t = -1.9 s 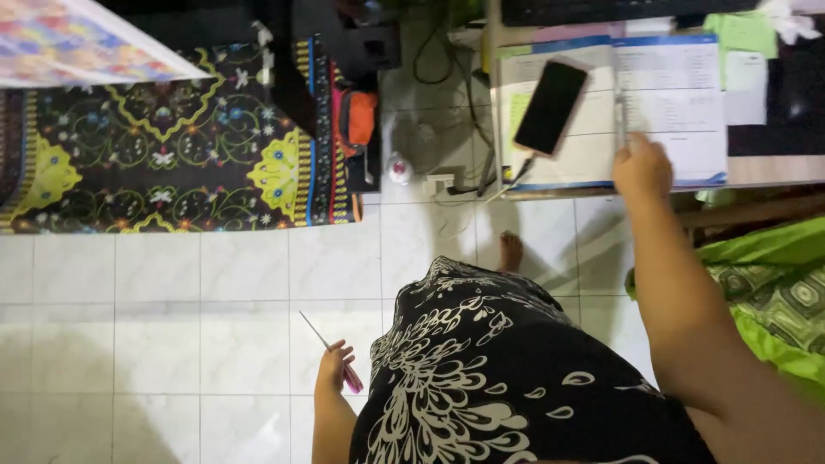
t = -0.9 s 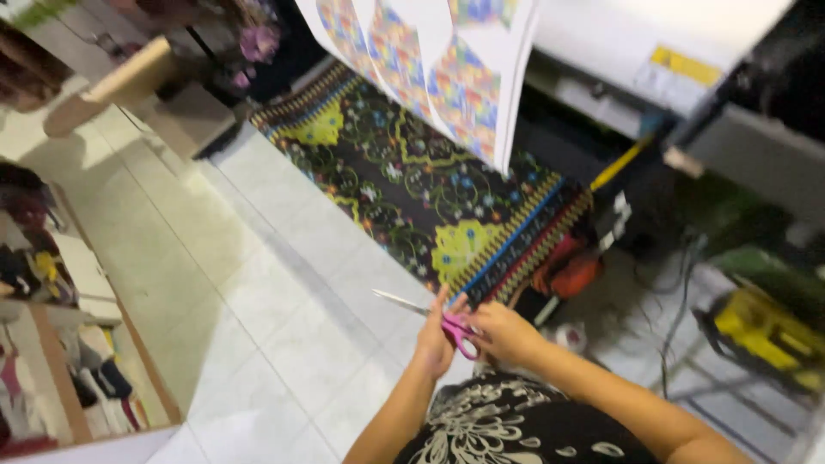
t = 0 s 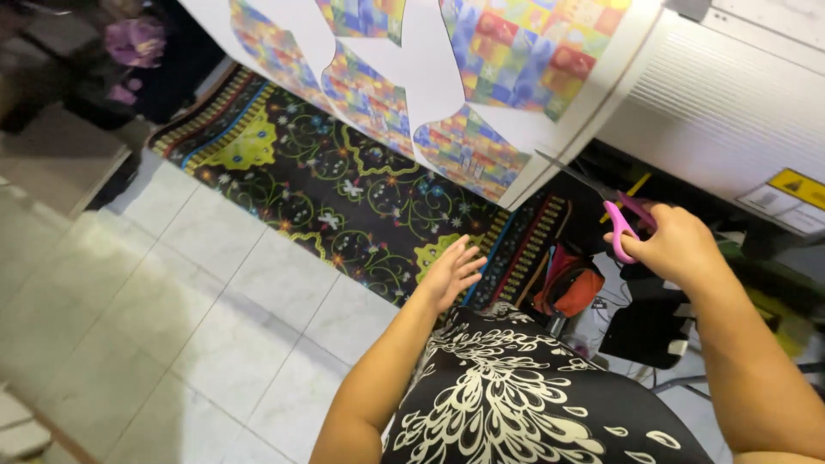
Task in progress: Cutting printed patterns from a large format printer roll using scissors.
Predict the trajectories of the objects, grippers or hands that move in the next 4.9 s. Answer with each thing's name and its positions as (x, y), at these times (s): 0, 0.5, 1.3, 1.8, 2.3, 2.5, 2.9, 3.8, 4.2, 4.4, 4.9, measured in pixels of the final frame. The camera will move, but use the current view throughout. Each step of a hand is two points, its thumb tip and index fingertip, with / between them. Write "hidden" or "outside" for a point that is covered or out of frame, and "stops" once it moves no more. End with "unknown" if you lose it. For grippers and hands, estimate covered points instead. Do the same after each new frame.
pink-handled scissors: (603, 193) (577, 168) (534, 139) (512, 130) (469, 115) (433, 101) (422, 94) (352, 66) (344, 66) (319, 51) (271, 33)
printed sheet with three sleeve patterns: (367, 103) (367, 103) (373, 118) (375, 110) (382, 113) (387, 114) (398, 110) (392, 104) (387, 103) (386, 101) (372, 99)
left hand: (463, 245)/(466, 236) (486, 195)/(496, 197) (534, 190)/(530, 189) (521, 210)/(522, 203) (470, 232)/(476, 235) (442, 234)/(445, 229) (401, 236)/(403, 220) (345, 249)/(355, 223) (324, 260)/(340, 232) (318, 266)/(332, 241) (287, 281)/(306, 254)
right hand: (614, 238)/(643, 235) (597, 200)/(605, 192) (553, 166)/(570, 176) (529, 160)/(559, 169) (489, 139)/(504, 148) (441, 132)/(473, 139) (437, 121)/(451, 136) (369, 94)/(389, 97) (357, 97)/(378, 100) (328, 87)/(355, 75) (296, 70)/(306, 69)

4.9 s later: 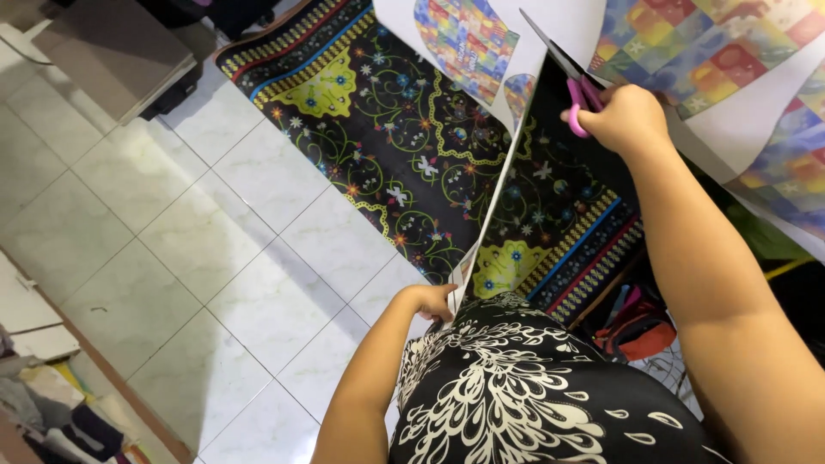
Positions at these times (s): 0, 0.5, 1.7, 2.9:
pink-handled scissors: (571, 71) (545, 62) (484, 7) outside
printed sheet with three sleeve patterns: (518, 101) (486, 114) (445, 108) (407, 88)
left hand: (449, 320)/(457, 284) (423, 334)/(429, 297) (409, 361)/(407, 326) (401, 385)/(399, 358)
right hand: (580, 122)/(602, 129) (557, 104)/(586, 110) (491, 46)/(524, 52) outside

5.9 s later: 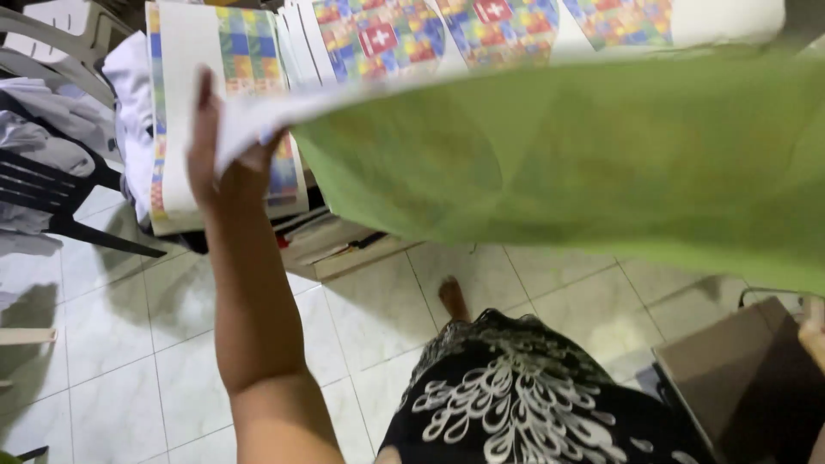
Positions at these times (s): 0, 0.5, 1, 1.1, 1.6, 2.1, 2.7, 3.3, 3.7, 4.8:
pink-handled scissors: hidden hidden (763, 33) (743, 42) hidden hidden (422, 274) (289, 348) outside outside
printed sheet with three sleeve patterns: (554, 148) (458, 26) (500, 8) (496, 10) (494, 7) outside outside hidden hidden hidden

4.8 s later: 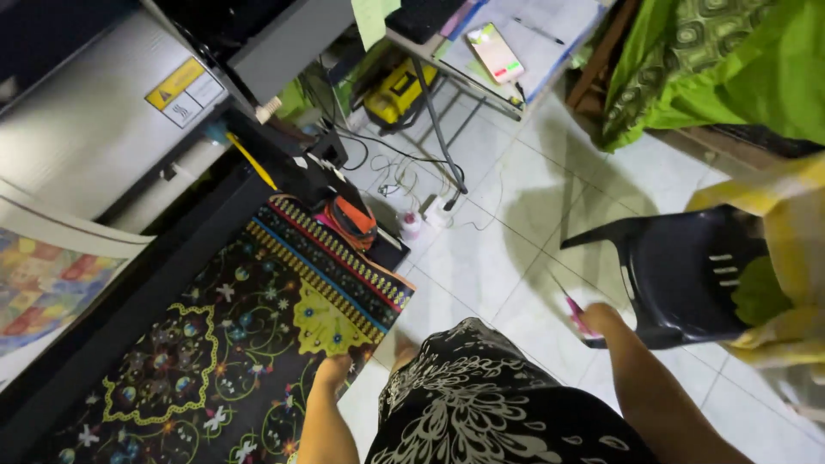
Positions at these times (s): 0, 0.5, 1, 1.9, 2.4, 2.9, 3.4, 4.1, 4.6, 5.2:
pink-handled scissors: (570, 302) (475, 287) (403, 234) (375, 235) (383, 185) (381, 201) (381, 210) (379, 225) (381, 216) (382, 238)
phone in a colorful case: (495, 53) (495, 53) (495, 53) (495, 53) (491, 53) (496, 34) (511, 30) (512, 45) stops
left hand: (351, 354)/(347, 358) (330, 306)/(326, 303) (365, 248)/(379, 232) (366, 255)/(366, 248) (371, 188)/(379, 204) (369, 210)/(372, 220) (371, 223)/(370, 228) (366, 253)/(366, 244) (365, 240)/(368, 233) (369, 265)/(369, 259)
right hand: (563, 315)/(583, 334) (471, 288)/(485, 291) (414, 237)/(417, 242) (497, 76)/(512, 42) (492, 84)/(515, 44) (507, 52)/(529, 26) (535, 35)/(528, 47) (538, 69)/(541, 68) (559, 58)/(559, 57) (509, 67)/(532, 37)

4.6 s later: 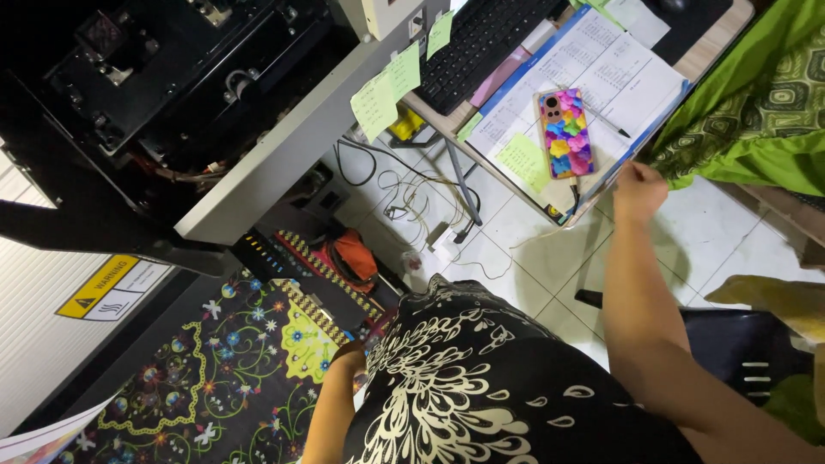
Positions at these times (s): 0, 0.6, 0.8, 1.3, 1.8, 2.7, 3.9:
pink-handled scissors: (378, 327) (378, 337) (380, 339) (385, 335) (377, 336) (345, 376) (299, 438)
phone in a colorful case: (565, 133) (570, 131) (580, 128) (597, 129) (561, 139) (564, 139) hidden
left hand: (357, 367)/(362, 345) (361, 377)/(362, 359) (365, 383)/(365, 361) (366, 378)/(367, 358) (363, 371)/(364, 355) (328, 416)/(332, 394) outside/(286, 451)
right hand: (625, 168)/(625, 164) (557, 172)/(594, 137) (582, 160)/(596, 141) (606, 161)/(599, 151) (552, 181)/(584, 138) (529, 318)/(534, 311) (332, 421)/(318, 414)

